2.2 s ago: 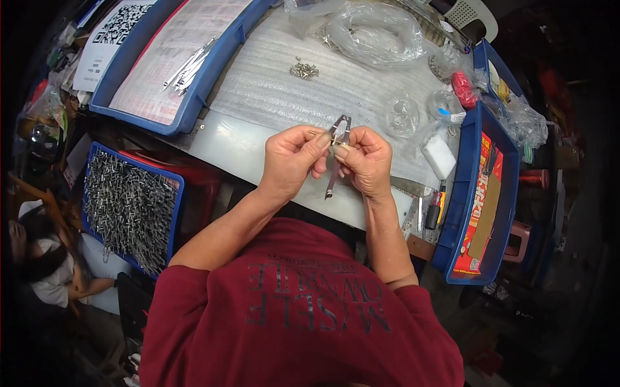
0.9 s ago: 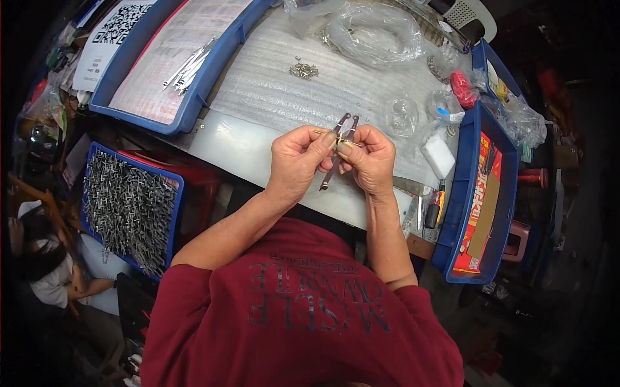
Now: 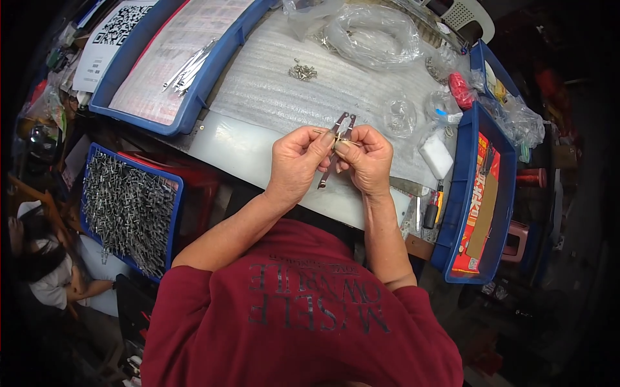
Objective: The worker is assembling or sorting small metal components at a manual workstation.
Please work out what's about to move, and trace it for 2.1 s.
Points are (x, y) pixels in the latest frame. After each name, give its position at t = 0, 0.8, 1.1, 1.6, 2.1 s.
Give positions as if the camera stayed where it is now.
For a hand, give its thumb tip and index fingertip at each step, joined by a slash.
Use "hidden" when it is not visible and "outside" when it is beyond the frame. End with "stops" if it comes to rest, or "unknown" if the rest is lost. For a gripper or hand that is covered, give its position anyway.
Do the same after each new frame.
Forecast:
left hand: (329, 138)/(335, 139) (329, 142)/(334, 140) (331, 143)/(337, 139) (335, 150)/(336, 144) (334, 152)/(335, 145)

